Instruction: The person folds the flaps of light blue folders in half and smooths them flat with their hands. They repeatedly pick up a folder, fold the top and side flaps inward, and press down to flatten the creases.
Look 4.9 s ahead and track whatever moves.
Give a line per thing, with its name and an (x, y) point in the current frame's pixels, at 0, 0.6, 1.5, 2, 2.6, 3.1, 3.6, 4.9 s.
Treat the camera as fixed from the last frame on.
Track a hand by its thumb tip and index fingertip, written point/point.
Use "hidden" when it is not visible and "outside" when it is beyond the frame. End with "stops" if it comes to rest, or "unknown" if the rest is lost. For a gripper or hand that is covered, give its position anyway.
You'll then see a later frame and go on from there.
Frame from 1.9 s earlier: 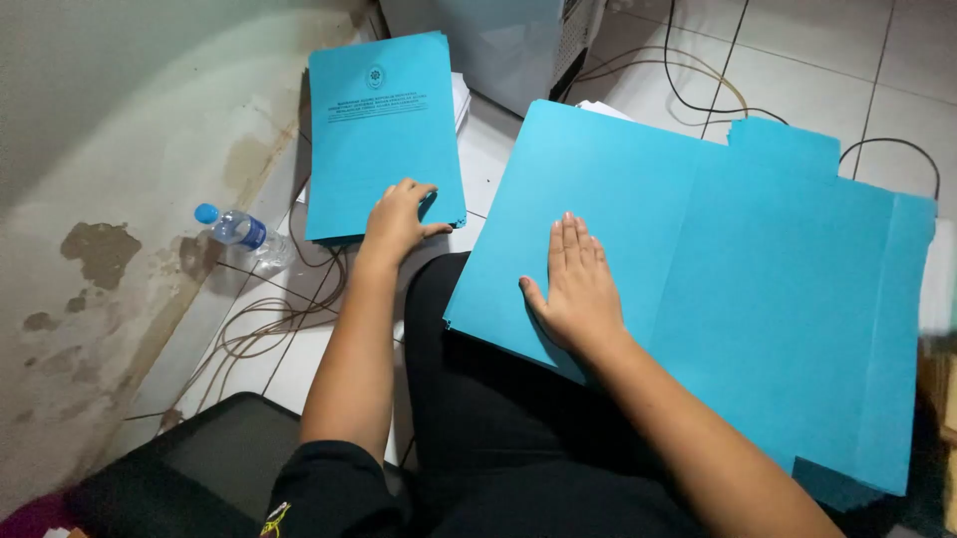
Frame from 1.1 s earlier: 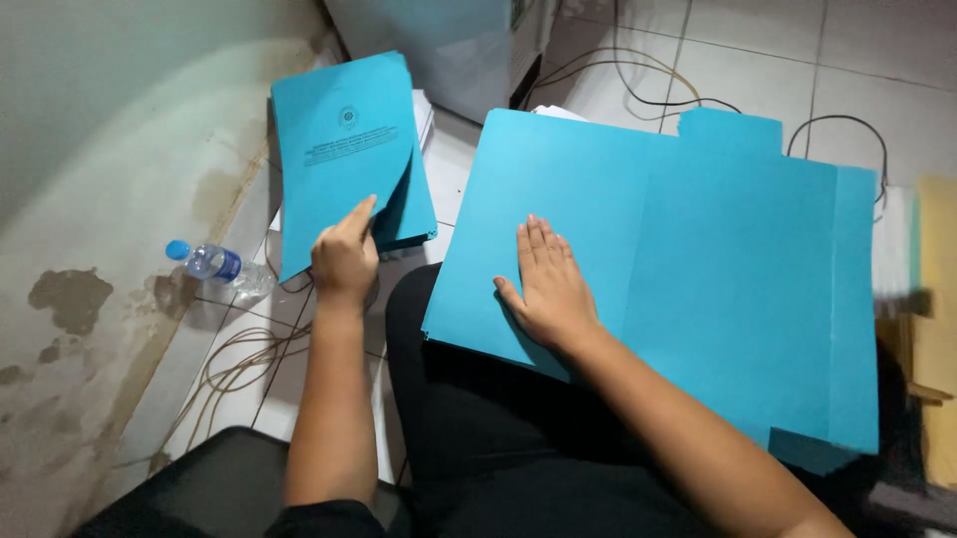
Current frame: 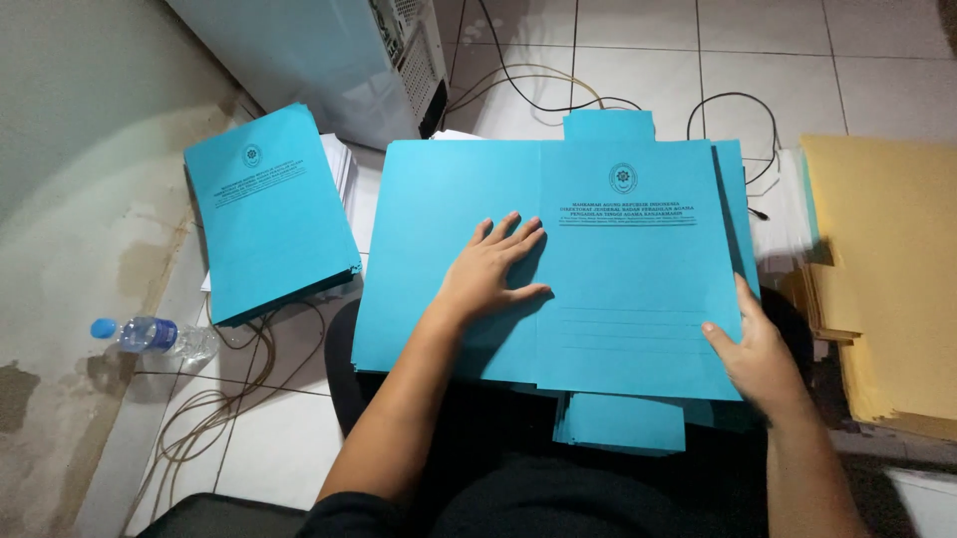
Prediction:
light blue folder with printed crest: (553, 263) (541, 263) (539, 248) (550, 264) (561, 260) (560, 269) (550, 261) (551, 262)
left hand: (547, 293)/(544, 230) (549, 292)/(543, 226) (540, 275)/(545, 227) (231, 350)/(307, 174) (560, 211)/(561, 178) (566, 213)/(562, 180) stops
right hand: (708, 321)/(731, 269) (702, 322)/(741, 271) (646, 273)/(625, 260) (524, 319)/(538, 268) (544, 309)/(560, 263) (657, 304)/(687, 262) (717, 328)/(748, 295) (696, 374)/(700, 316)

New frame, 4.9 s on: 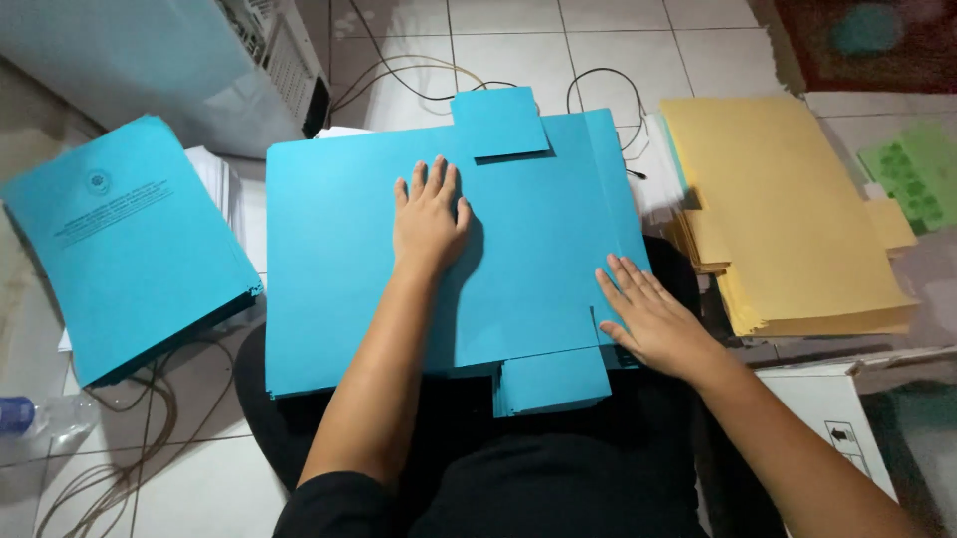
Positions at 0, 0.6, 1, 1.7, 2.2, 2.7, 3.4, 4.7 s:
left hand: (463, 202)/(453, 167) (464, 201)/(453, 167) (462, 199)/(453, 166) (463, 204)/(451, 167) (464, 205)/(452, 169) (463, 203)/(448, 166) (458, 147)/(428, 118) (472, 333)/(445, 289)
right hand: (603, 326)/(598, 274) (574, 297)/(574, 244) (558, 424)/(529, 315) (499, 221)/(517, 174) (466, 129)/(489, 123) (554, 174)/(579, 140) (574, 290)/(603, 245) (458, 282)/(458, 235)

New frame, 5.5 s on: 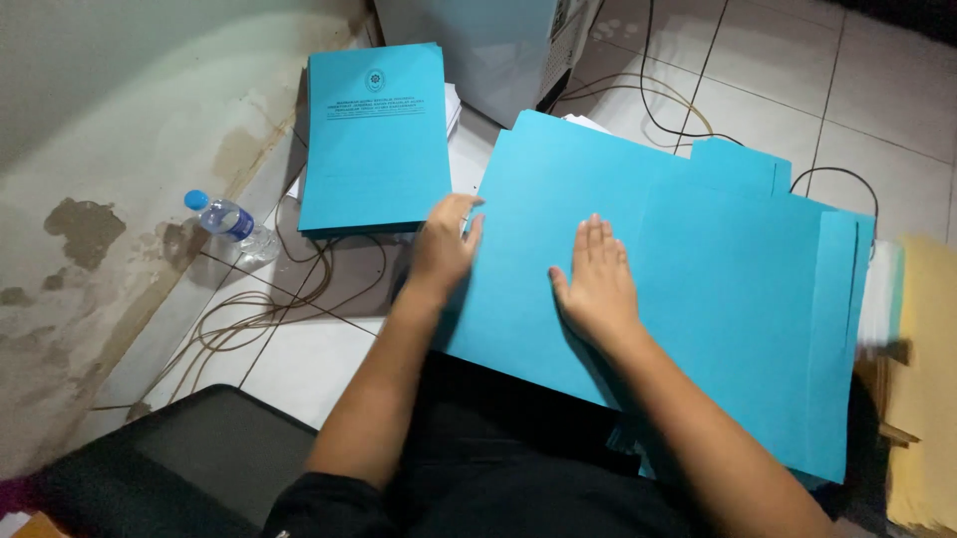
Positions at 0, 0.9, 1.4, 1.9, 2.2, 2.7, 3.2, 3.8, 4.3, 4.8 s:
light blue folder with printed crest: (377, 138) (379, 138) (378, 135) (376, 139) (375, 140) (374, 140) (374, 139) (372, 139) (368, 136) (490, 126)
left hand: (482, 217)/(486, 202) (436, 227)/(425, 204) (449, 227)/(439, 203) (429, 212)/(421, 216) (422, 241)/(423, 218) (431, 240)/(427, 216) (433, 236)/(431, 214) (432, 239)/(429, 211) (422, 218)/(424, 205) (535, 208)/(562, 188)
right hand: (552, 272)/(583, 229) (513, 358)/(514, 280) (504, 356)/(511, 281) (504, 355)/(510, 281) (504, 354)/(510, 280) (503, 354)/(509, 280) (503, 353)/(509, 280) (502, 352)/(508, 278) (502, 351)/(509, 278) (669, 256)/(595, 239)

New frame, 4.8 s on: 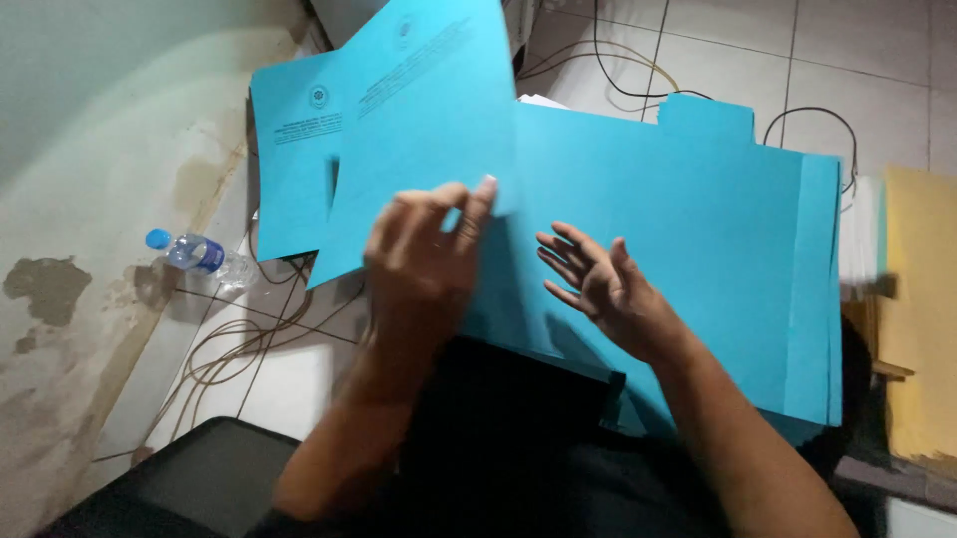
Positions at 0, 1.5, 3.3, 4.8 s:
light blue folder with printed crest: (419, 127) (602, 252) (605, 247) (596, 249)
left hand: (474, 207)/(495, 184) (602, 284)/(608, 222) (356, 169)/(396, 144) (645, 208)/(644, 168)
right hand: (623, 235)/(553, 225) (765, 337)/(810, 291) (574, 301)/(596, 245) (740, 276)/(770, 236)

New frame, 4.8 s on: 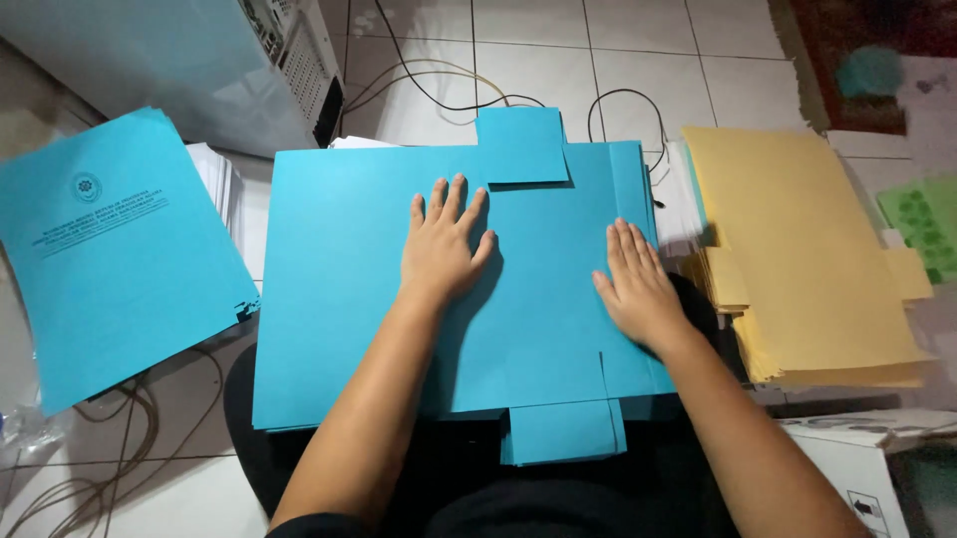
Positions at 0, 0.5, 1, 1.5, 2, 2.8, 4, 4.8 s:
light blue folder with printed crest: (461, 281) (465, 273) (457, 283) (472, 277) (461, 274) (469, 276) (485, 272) (479, 283)
left hand: (492, 232)/(482, 191) (485, 222)/(468, 179) (484, 228)/(468, 184) (490, 228)/(471, 183) (486, 226)/(468, 182) (487, 223)/(462, 179) (479, 160)/(450, 126) (380, 325)/(382, 294)
right hand: (595, 272)/(610, 227) (582, 183)/(594, 144) (596, 400)/(603, 305) (527, 430)/(522, 339) (491, 205)/(514, 179) (576, 202)/(601, 167) (594, 303)/(620, 259) (434, 321)/(459, 264)

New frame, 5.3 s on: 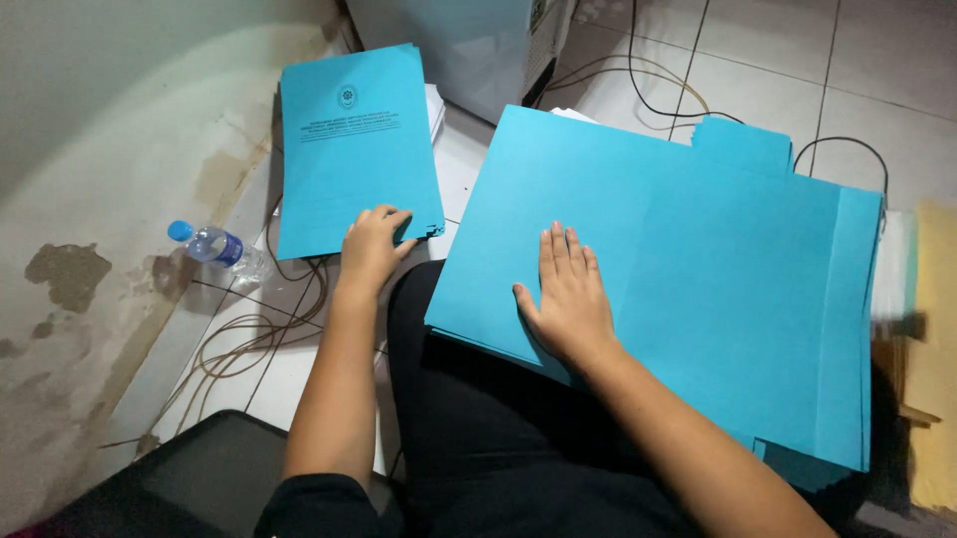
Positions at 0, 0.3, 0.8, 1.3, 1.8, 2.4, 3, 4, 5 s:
light blue folder with printed crest: (356, 152) (380, 153) (646, 273) (644, 275) (636, 271) (638, 262) (639, 275) (635, 277) (629, 274)
left hand: (410, 243)/(408, 219) (424, 192)/(428, 182) (693, 346)/(692, 312) (639, 292)/(647, 231) (632, 291)/(640, 230) (628, 276)/(640, 229) (476, 191)/(483, 157) (660, 222)/(664, 187) (666, 220)/(659, 179)
right hand: (515, 288)/(544, 238) (541, 263)/(548, 231) (803, 376)/(834, 340) (796, 369)/(842, 329) (784, 370)/(844, 331) (830, 328)/(777, 302) (607, 341)/(617, 288) (727, 359)/(747, 314) (780, 257)/(813, 220)

